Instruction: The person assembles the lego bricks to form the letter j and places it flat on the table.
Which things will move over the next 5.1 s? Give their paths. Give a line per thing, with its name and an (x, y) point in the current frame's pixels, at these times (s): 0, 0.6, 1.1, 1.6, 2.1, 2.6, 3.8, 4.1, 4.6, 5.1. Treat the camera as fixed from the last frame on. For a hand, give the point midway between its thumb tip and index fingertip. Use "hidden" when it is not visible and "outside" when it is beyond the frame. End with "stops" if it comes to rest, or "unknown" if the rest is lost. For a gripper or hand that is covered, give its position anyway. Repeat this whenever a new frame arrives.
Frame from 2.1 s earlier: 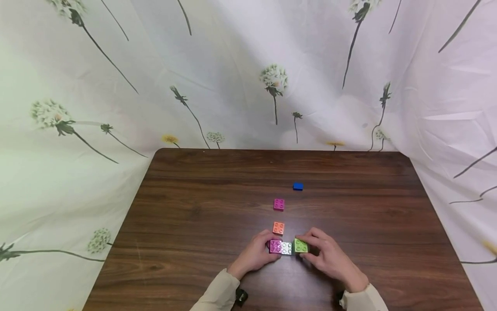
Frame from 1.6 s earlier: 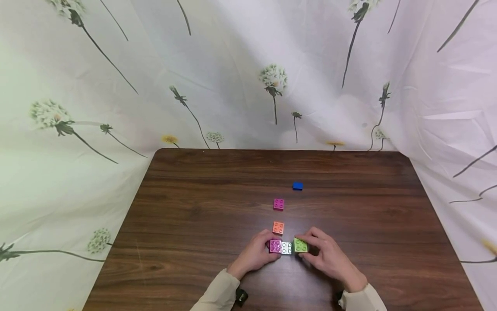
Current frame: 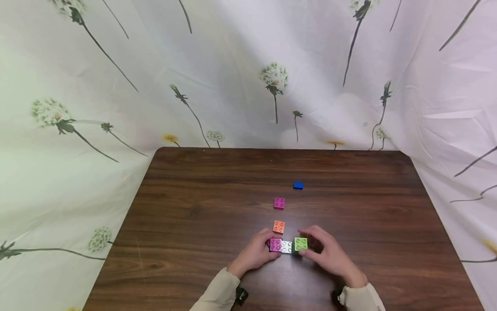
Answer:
magenta square brick: (279, 203) (279, 203) (279, 203) (279, 203) (282, 202) (284, 203) (290, 201) (296, 197) (303, 195) (311, 199)
right hand: (289, 240) (282, 210) (271, 204) (269, 204) (273, 204) (275, 204) (280, 202) (284, 199) (291, 198) (299, 201)

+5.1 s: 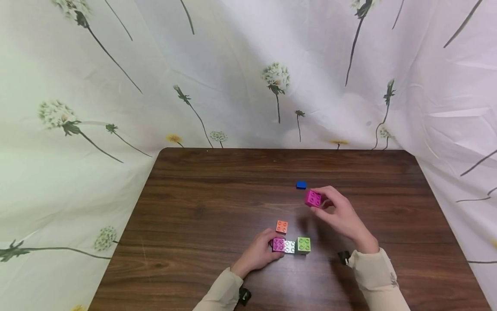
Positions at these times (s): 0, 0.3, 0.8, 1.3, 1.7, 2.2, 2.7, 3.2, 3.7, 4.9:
magenta square brick: (314, 199) (313, 208) (308, 229) (306, 241) stops
right hand: (301, 201) (301, 210) (295, 231) (293, 242) stops

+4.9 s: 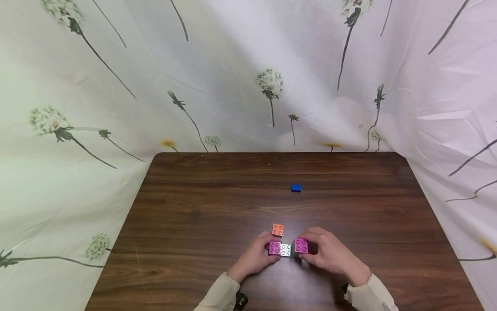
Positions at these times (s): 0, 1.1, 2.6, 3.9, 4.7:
orange square brick: (277, 230) (277, 230) (282, 230) (307, 212) (307, 232)
right hand: (289, 248) (283, 222) (274, 230) (295, 214) (294, 234)

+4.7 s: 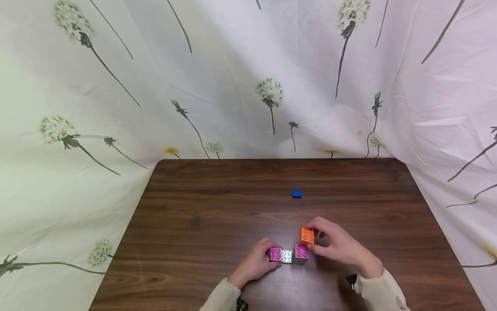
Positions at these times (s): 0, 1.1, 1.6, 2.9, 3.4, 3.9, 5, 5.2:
orange square brick: (308, 236) (304, 247) stops
right hand: (295, 238) (292, 250) (292, 252) (290, 251) (290, 251) (290, 253) (287, 254) (288, 256)

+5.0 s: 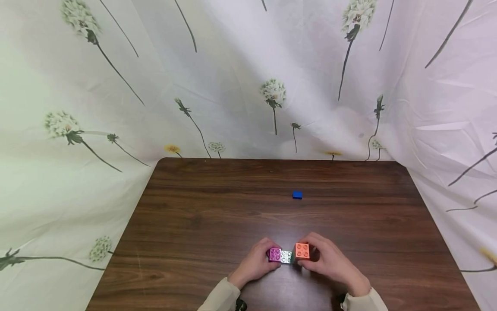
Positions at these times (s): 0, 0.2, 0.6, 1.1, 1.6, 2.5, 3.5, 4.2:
lime green square brick: hidden hidden hidden hidden (301, 238) (302, 226) (301, 223) (299, 220)
magenta square brick: hidden hidden hidden hidden (302, 234) (303, 219) (300, 216) (300, 214)
orange square brick: (302, 251) (303, 250) (303, 250) (303, 243) (302, 226) (303, 210) (299, 210) (299, 207)
green and magenta brick base assembly: (286, 257) (286, 257) (286, 257) (287, 251) (289, 243) (291, 241) stops
left hand: (271, 258) (271, 258) (271, 258) (271, 251) (271, 241) (272, 235) (274, 240) (273, 235)
right hand: (287, 255) (288, 257) (290, 257) (290, 248) (291, 237) (293, 227) stops

